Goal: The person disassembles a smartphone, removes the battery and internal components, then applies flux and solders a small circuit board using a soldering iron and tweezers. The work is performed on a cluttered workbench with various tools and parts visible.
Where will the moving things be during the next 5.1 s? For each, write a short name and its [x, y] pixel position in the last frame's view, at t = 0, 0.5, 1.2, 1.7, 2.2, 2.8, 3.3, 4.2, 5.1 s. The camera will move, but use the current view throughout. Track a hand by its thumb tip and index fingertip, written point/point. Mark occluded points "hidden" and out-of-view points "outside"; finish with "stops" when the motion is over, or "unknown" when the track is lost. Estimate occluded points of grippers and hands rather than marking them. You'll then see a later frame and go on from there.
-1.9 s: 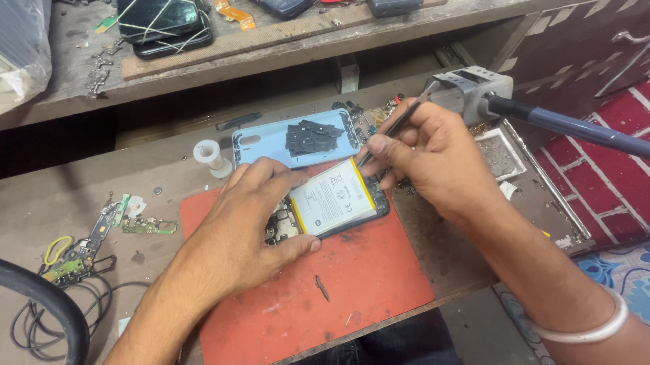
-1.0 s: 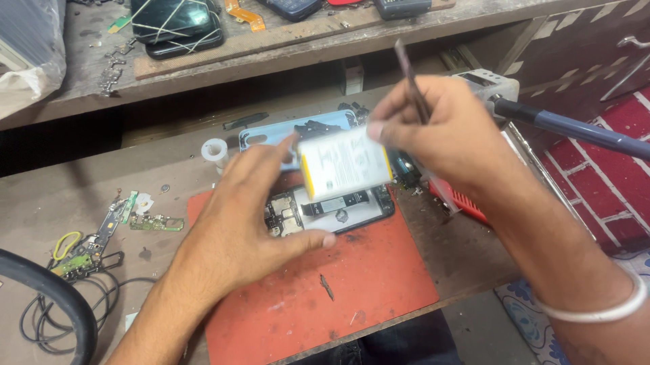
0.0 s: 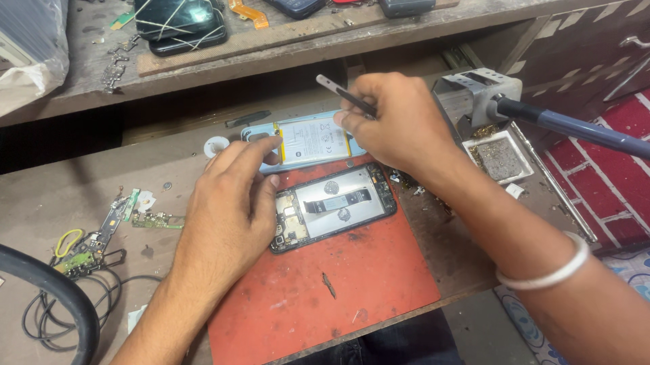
metal tweezers: [361, 103] [401, 101] [416, 104] [426, 125] [403, 118] [393, 125] [404, 143] [388, 134] [416, 108]
left hand: [269, 180]/[274, 142] [282, 175]/[291, 161] [329, 256]/[322, 182] [324, 246]/[318, 181] [325, 248]/[317, 180] [325, 245]/[316, 181] [325, 246]/[315, 181] [316, 256]/[310, 176] [305, 239]/[303, 177]
right hand: [345, 120]/[354, 116] [388, 119]/[371, 120] [401, 116]/[390, 132] [406, 144]/[405, 126] [402, 135]/[401, 108] [395, 136]/[394, 115] [415, 159]/[397, 136] [401, 156]/[382, 143] [405, 137]/[398, 112]

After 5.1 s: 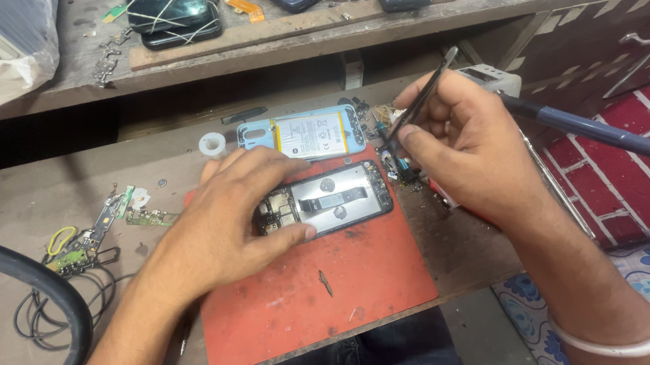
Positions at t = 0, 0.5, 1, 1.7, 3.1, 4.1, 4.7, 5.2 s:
opened black smartphone frame: [329, 203] [331, 201] [331, 202] [331, 201] [329, 213] [347, 218] [345, 219] [349, 224]
metal tweezers: [417, 101] [440, 127] [435, 142] [440, 149] [449, 152] [437, 150] [419, 183] [438, 185]
small narrow circuit board: [378, 181] [378, 181] [378, 181] [378, 181] [369, 169] [348, 152] [347, 152] [350, 159]
phone motherboard with metal shields: [279, 213] [279, 213] [279, 213] [279, 213] [305, 256] [354, 268] stops
left hand: [303, 236]/[302, 172] [318, 246]/[315, 176] [318, 244]/[317, 177] [317, 239]/[310, 182] [323, 200]/[323, 161] [327, 227]/[318, 142] [327, 228]/[317, 141] [329, 230]/[322, 149]
right hand: [406, 131]/[399, 105] [412, 150]/[410, 129] [416, 162]/[413, 145] [426, 162]/[426, 139] [427, 155]/[426, 144] [402, 155]/[414, 141] [385, 175]/[401, 167] [402, 171]/[416, 159]

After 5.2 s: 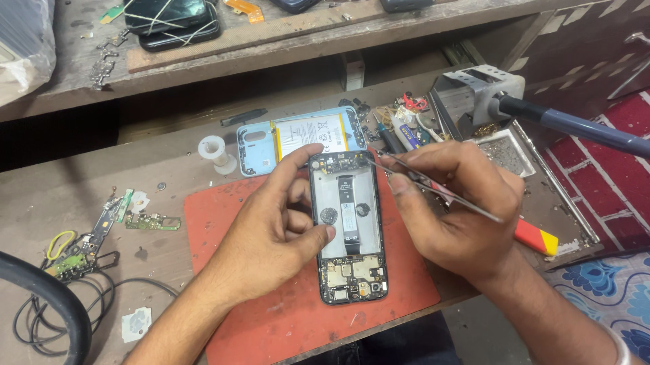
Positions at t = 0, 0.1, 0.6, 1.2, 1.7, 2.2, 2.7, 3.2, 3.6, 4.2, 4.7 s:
opened black smartphone frame: [347, 227] [347, 228] [348, 231] [281, 201] [286, 203] [321, 213] [335, 169] [336, 178] [334, 173] [315, 164] [316, 178]
metal tweezers: [437, 188] [448, 176] [383, 184] [406, 156] [393, 177] [417, 143] [442, 117] [425, 116] [435, 118] [423, 142] [409, 158]
small narrow circuit board: [348, 161] [348, 162] [346, 163] [372, 149] [359, 176] hidden hidden hidden hidden hidden hidden
phone motherboard with metal shields: [352, 278] [352, 279] [353, 283] [276, 256] [282, 259] [297, 266] [297, 206] [281, 184] [280, 174] [269, 138] [276, 143]
left hand: [328, 233]/[320, 151] [327, 234]/[321, 150] [328, 238]/[323, 151] [259, 193]/[249, 120] [265, 195]/[256, 125] [302, 201]/[311, 164] [295, 212]/[300, 163] [273, 183]/[278, 138] [286, 193]/[274, 137] [263, 162]/[259, 132] [267, 165]/[264, 127]
right hand: [400, 173]/[414, 162] [412, 161]/[420, 153] [383, 179]/[364, 158] [402, 154]/[381, 143] [397, 171]/[380, 162] [373, 145]/[363, 147] [407, 122]/[399, 128] [395, 134]/[386, 124] [403, 133]/[402, 140] [390, 165]/[389, 162] [381, 179]/[374, 178]

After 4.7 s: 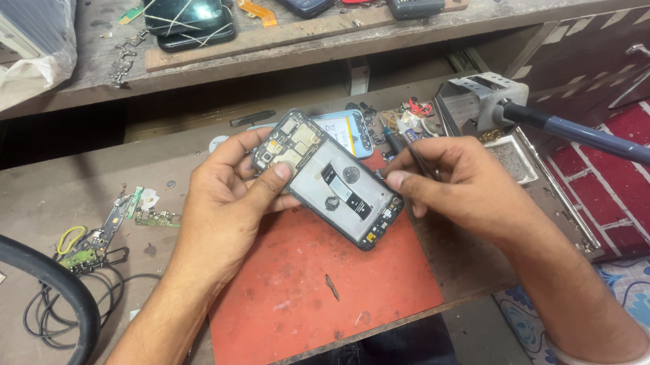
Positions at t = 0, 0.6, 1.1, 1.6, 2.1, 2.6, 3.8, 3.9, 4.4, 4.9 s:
opened black smartphone frame: [328, 179] [331, 183] [333, 187] [335, 189] [336, 195] [337, 202] [338, 223] [338, 223] [333, 218] [294, 219]
metal tweezers: [419, 162] [412, 166] [411, 170] [412, 175] [415, 176] [434, 122] [321, 185] [320, 185] [359, 134] [353, 114]
phone motherboard with metal shields: [290, 144] [295, 145] [298, 147] [302, 148] [306, 151] [311, 154] [303, 164] [302, 164] [309, 167] [276, 163]
left hand: [282, 165]/[278, 128] [276, 160]/[284, 129] [290, 175]/[285, 131] [272, 163]/[282, 131] [278, 169]/[287, 130] [279, 171]/[292, 133] [285, 177]/[304, 142] [286, 176]/[305, 144] [278, 187]/[293, 148] [245, 174]/[260, 144]
right hand: [391, 182]/[384, 180] [388, 193]/[381, 187] [386, 197]/[384, 196] [387, 199]/[384, 196] [384, 192]/[381, 184] [422, 124]/[419, 118] [322, 186]/[306, 173] [325, 186]/[306, 173] [340, 139]/[339, 133] [351, 125]/[359, 117]

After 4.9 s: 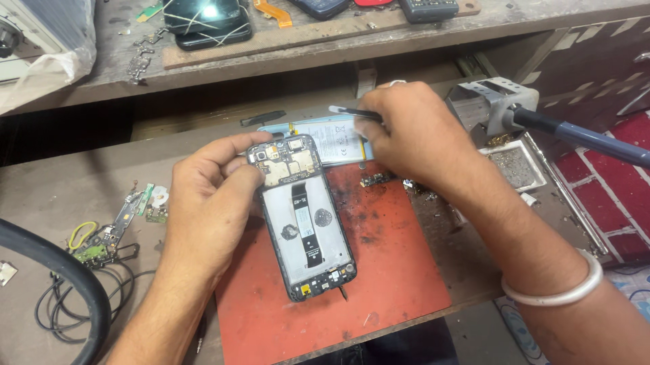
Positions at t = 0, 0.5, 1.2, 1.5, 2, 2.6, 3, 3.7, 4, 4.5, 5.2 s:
opened black smartphone frame: [302, 217] [313, 223] [338, 242] [337, 242] [334, 237] [332, 232] [332, 231] [337, 220] [341, 217] [334, 213] [332, 214]
metal tweezers: [362, 114] [378, 112] [316, 178] [318, 179] [373, 114] [394, 117] [402, 113] [379, 138] [383, 124] [443, 121] [413, 157]
phone motherboard with metal shields: [285, 161] [300, 168] [327, 190] [327, 192] [331, 181] [326, 177] [328, 176] [332, 167] [331, 167] [321, 162] [320, 162]
left hand: [255, 171]/[270, 141] [276, 174]/[287, 138] [304, 195]/[319, 157] [304, 195]/[318, 157] [302, 192]/[314, 157] [297, 189]/[309, 153] [298, 188]/[310, 152] [308, 192]/[312, 141] [314, 205]/[317, 145] [306, 196]/[302, 135] [304, 198]/[300, 136]
right hand: [360, 124]/[368, 117] [371, 121]/[362, 105] [336, 166]/[299, 165] [332, 167]/[312, 168] [352, 124]/[352, 124] [383, 132]/[382, 118] [384, 124]/[381, 115] [362, 158]/[356, 154] [372, 144]/[368, 155] [414, 130]/[412, 121] [376, 168]/[384, 158]

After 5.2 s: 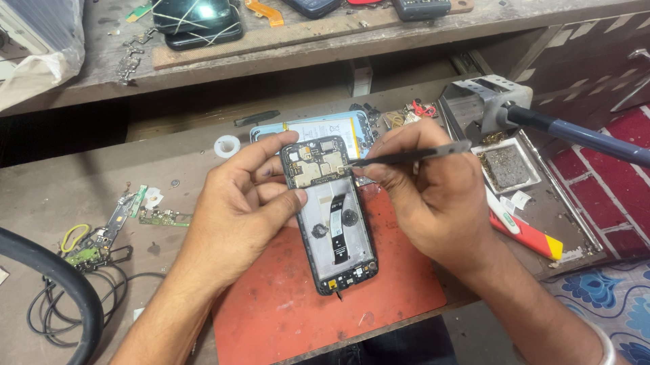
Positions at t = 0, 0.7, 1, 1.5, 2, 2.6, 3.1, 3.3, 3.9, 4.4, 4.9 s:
opened black smartphone frame: [329, 214] [330, 214] [332, 219] [334, 219] [293, 186] [296, 193] [303, 184] [299, 170] [294, 167] [295, 163] [289, 150]
metal tweezers: [408, 156] [410, 141] [406, 135] [387, 139] [456, 76] [387, 100] [388, 166] [391, 169] [395, 166] [398, 172] [399, 192]
phone motherboard with metal shields: [316, 162] [317, 163] [319, 163] [323, 166] [384, 109] [349, 135] stops
left hand: [300, 198]/[297, 137] [302, 197]/[299, 137] [303, 197]/[302, 139] [309, 201]/[310, 141] [262, 168]/[240, 112] [264, 166]/[249, 120] [269, 163]/[247, 115] [263, 162]/[229, 108] [254, 154]/[245, 116] [246, 153]/[248, 123] [278, 181]/[235, 87]
right hand: [372, 167]/[379, 158] [397, 141]/[392, 139] [421, 119]/[404, 129] [346, 154]/[349, 156] [413, 93]/[411, 93] [368, 116]/[377, 113] [347, 168]/[341, 173] [359, 182]/[350, 181] [367, 179]/[357, 176] [352, 218]/[361, 162] [344, 230]/[351, 155]

